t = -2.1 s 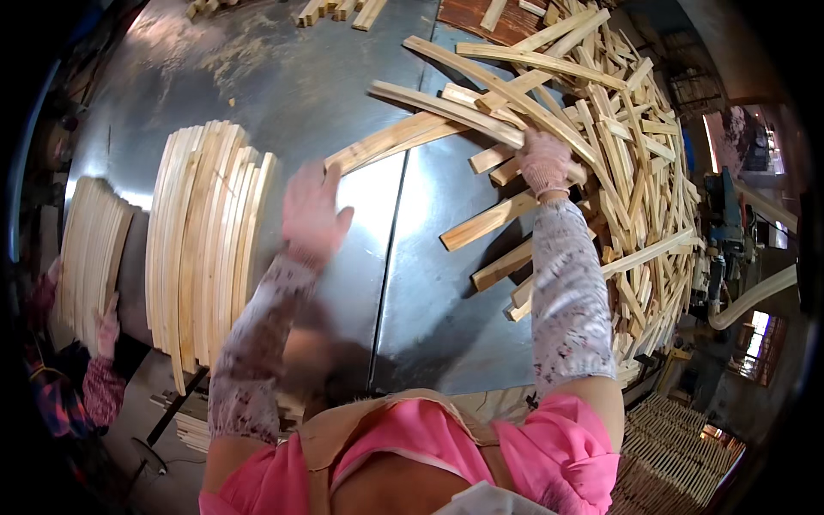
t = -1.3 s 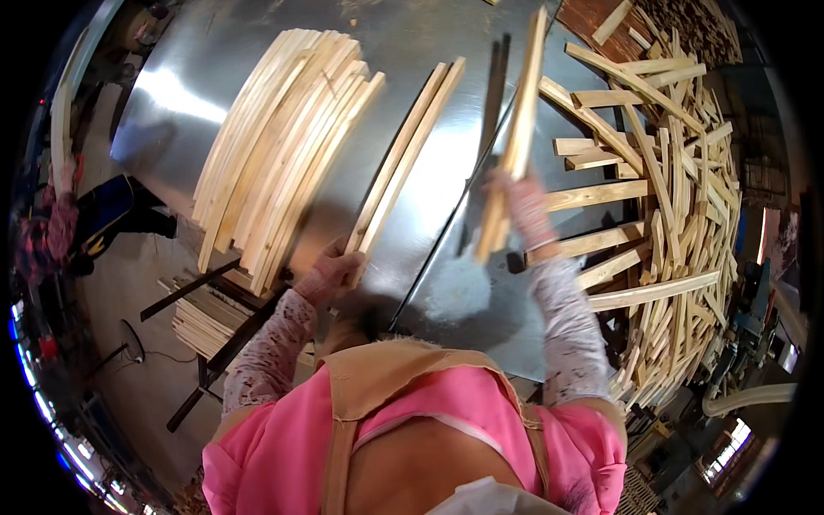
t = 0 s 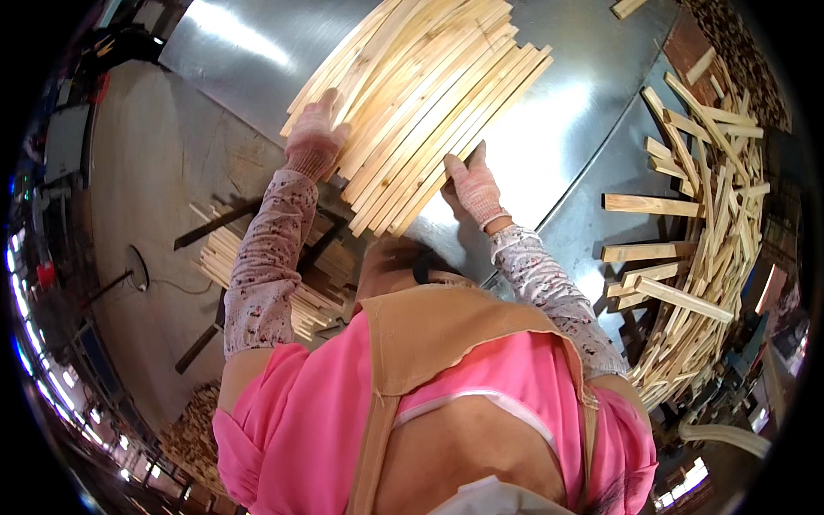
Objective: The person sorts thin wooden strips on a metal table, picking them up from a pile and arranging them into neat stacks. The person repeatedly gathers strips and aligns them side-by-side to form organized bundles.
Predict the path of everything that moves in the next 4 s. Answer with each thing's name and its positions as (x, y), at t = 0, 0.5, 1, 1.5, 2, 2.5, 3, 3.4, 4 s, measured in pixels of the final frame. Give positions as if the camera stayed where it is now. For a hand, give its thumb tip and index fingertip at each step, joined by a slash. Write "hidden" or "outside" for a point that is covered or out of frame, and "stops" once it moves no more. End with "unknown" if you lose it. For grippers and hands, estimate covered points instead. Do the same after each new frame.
pale wooden strip: (685, 300) (685, 300) (671, 278) (528, 119) (494, 135) (494, 135) hidden hidden hidden
thin wooden strip: hidden hidden hidden (704, 205) (710, 226) (703, 239) (519, 127) (490, 116) hidden
tan wooden strip: (653, 205) (653, 205) (653, 205) (653, 205) (653, 205) (653, 205) (648, 205) (488, 135) (473, 128)
few wooden strips: hidden hidden hidden hidden hidden hidden hidden (633, 252) (626, 142)
left hand: (342, 123)/(330, 94) (348, 150)/(327, 108) (617, 254)/(628, 228) (469, 170)/(450, 139) (625, 241)/(618, 224) (623, 245)/(616, 231) (454, 187)/(446, 156) (441, 203)/(430, 163) (443, 192)/(428, 154)
right hand: (447, 157)/(483, 146) (484, 166)/(492, 152) (641, 266)/(640, 267) (701, 249)/(702, 249) (696, 272)/(703, 265) (685, 287)/(678, 282) (646, 198)/(640, 198) (459, 203)/(461, 190) (631, 146)/(628, 138)

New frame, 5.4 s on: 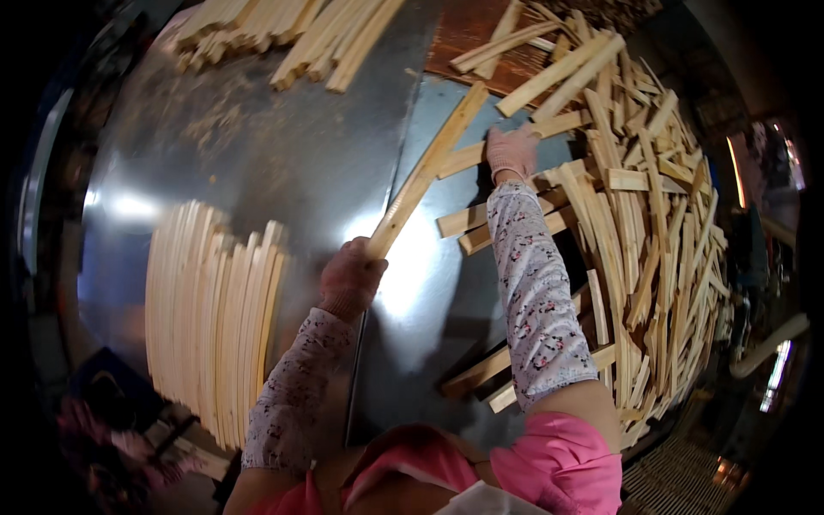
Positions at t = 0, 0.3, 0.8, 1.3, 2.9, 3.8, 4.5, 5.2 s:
knotty wooden strip: (425, 174) (333, 233) (213, 337) (317, 354) (233, 375) stops
flat wooden strip: (515, 142) (435, 204) (269, 369) (271, 368) hidden hidden hidden hidden
bundle of wooden strips: hidden hidden hidden hidden (585, 385) (377, 374) (378, 363) (293, 361)
long wooden strip: hidden hidden hidden hidden hidden (467, 223) (391, 371) (297, 372)
left hand: (381, 261)/(368, 252) (307, 341)/(297, 327) (198, 393)/(205, 384) (317, 421)/(306, 408) (565, 378)/(570, 353) (376, 431)/(376, 414) (352, 424)/(334, 404) (300, 409)/(285, 389)
right hand: (500, 135)/(525, 132) (434, 192)/(450, 181) (278, 390)/(283, 358) (322, 370)/(344, 340) (569, 440)/(589, 419) (454, 259)/(447, 266) (369, 406)/(406, 372) (300, 399)/(315, 370)

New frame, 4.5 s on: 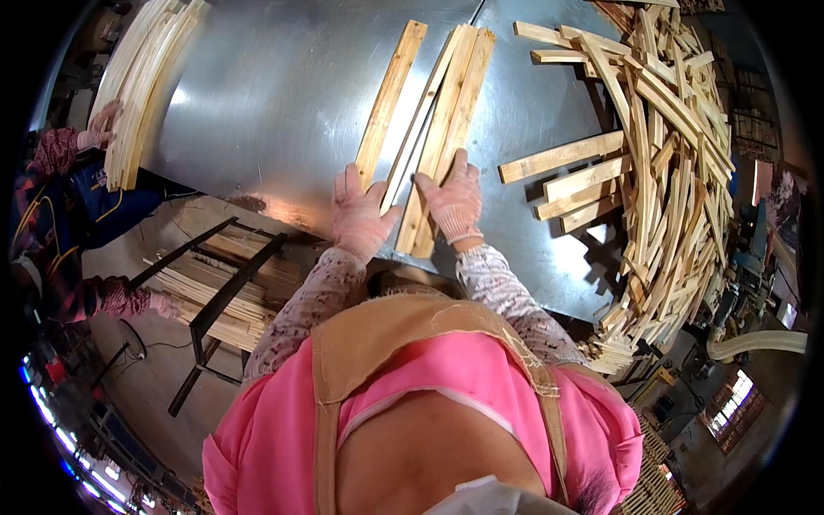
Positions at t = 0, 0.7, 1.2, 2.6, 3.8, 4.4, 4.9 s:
bundle of wooden strips: (440, 135) (348, 124) (380, 84) (410, 94) (359, 86) (342, 123) (338, 126)
long wooden strip: (458, 135) (359, 124) (391, 86) hidden hidden hidden hidden
light wooden strip: hidden hidden hidden (601, 95) (590, 94) (359, 130) (368, 124)
left hand: (392, 208)/(376, 187) (339, 182)/(325, 165) (367, 182)/(350, 158) (377, 189)/(340, 150) (376, 184)/(338, 144) (364, 199)/(319, 158) (466, 178)/(462, 150)
right hand: (421, 181)/(465, 153) (347, 163)/(368, 141) (586, 91)/(601, 93) (642, 90)/(651, 78) (521, 81)/(526, 63) (371, 113)/(382, 114) (592, 184)/(619, 169)

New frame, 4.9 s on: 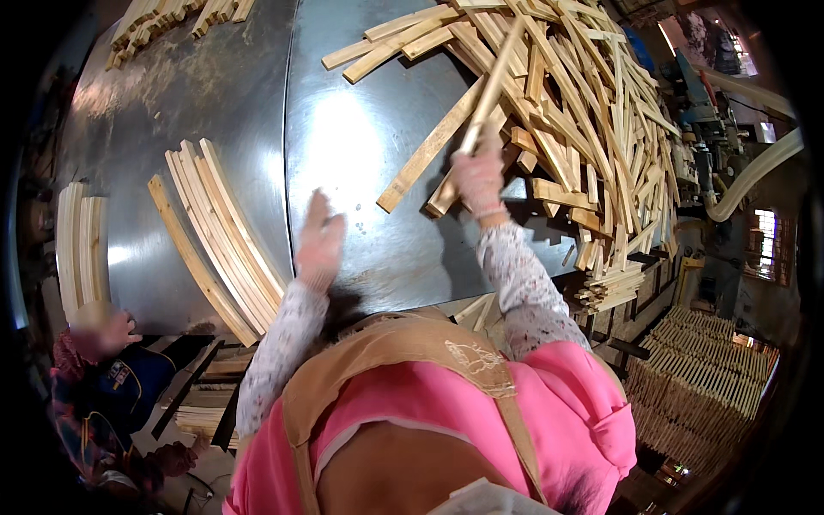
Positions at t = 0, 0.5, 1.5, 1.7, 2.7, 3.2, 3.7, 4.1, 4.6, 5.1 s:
knotty wooden strip: (196, 264) (196, 264) (196, 264) (196, 264) (153, 276) (84, 310) (84, 310) (84, 310) (80, 285) (100, 298)
bundle of wooden strips: (225, 238) (225, 238) (190, 168) (152, 86) (227, 220) stops
narrow wooden strip: (487, 97) (268, 177) hidden hidden hidden hidden hidden hidden hidden hidden
yellowish wooden strip: hidden hidden hidden hidden hidden (171, 237) (149, 282) stops
wide tan wooden strip: hidden hidden hidden hidden (273, 217) (290, 201) (230, 292) (173, 255) (163, 287) (164, 281)
left hand: (342, 223)/(329, 201) (309, 256)/(284, 244) (151, 154)/(122, 150) (131, 131)/(98, 133) (219, 282)/(197, 272) (198, 296)/(181, 284) (230, 293)/(209, 270) (210, 319)/(191, 318) (208, 326)/(190, 332) (193, 287)/(159, 284)
right hand: (465, 155)/(486, 124) (517, 120)/(526, 101) (193, 151)/(203, 107) (191, 115)/(197, 74) (279, 232)/(281, 228) (307, 215)/(305, 215) (272, 228)/(251, 222) (167, 187)/(167, 161) (160, 264)/(155, 224) (262, 214)/(254, 186)

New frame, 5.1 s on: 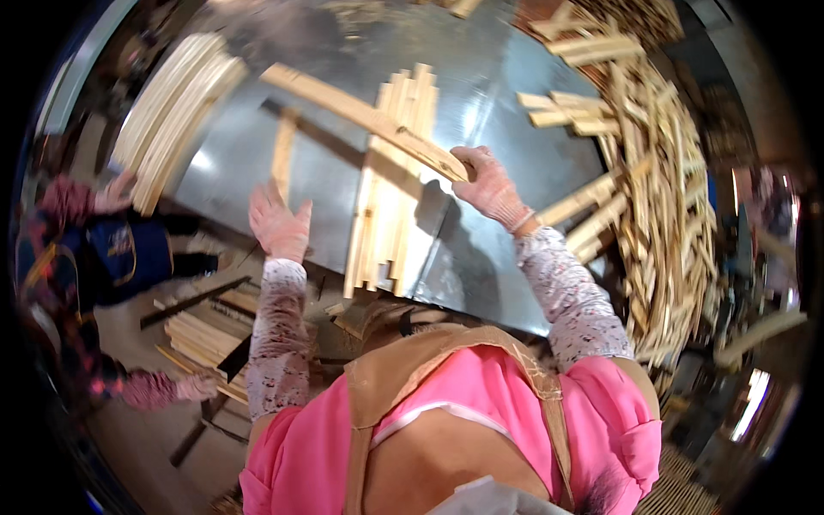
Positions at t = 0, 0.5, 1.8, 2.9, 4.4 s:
knotty wooden strip: (367, 118) (716, 364) hidden hidden hidden
slim wooden strip: hidden hidden hidden (677, 220) (640, 398)
left hand: (313, 203)/(278, 177) (600, 256)/(616, 232) (574, 375)/(580, 366) (582, 324)/(583, 304) (626, 393)/(636, 386)
right hand: (459, 183)/(457, 157) (681, 353)/(693, 341) (622, 394)/(617, 400) (668, 272)/(666, 264) (626, 396)/(624, 395)

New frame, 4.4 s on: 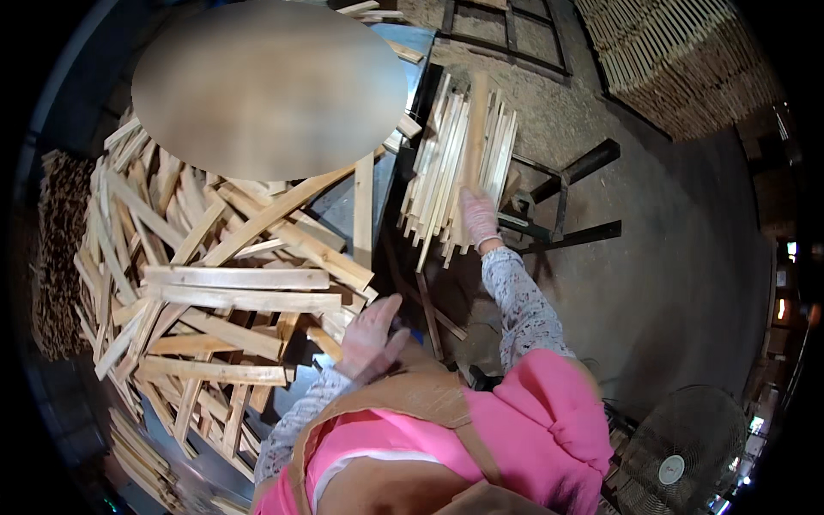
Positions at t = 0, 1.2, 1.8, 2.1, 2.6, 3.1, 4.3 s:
whitish wooden strip: (238, 278) (194, 275) (234, 465) (250, 493) outside outside hidden
pale wooden strip: hidden hidden hidden (174, 429) (138, 464) (234, 493) (258, 509)
handful of wooden strips: hidden hidden hidden hidden hidden (169, 414) (220, 469)
left hand: (404, 336)/(395, 297) (296, 437)/(280, 417) (256, 468)/(246, 457) (300, 500)/(291, 505) (263, 497)/(250, 501) (283, 504)/(275, 504) outside
right hand: (462, 196)/(463, 193) (254, 300)/(240, 259) (246, 464)/(241, 459) (198, 440)/(175, 433) (155, 459)/(149, 442) (184, 430)/(170, 408) (245, 483)/(248, 471)

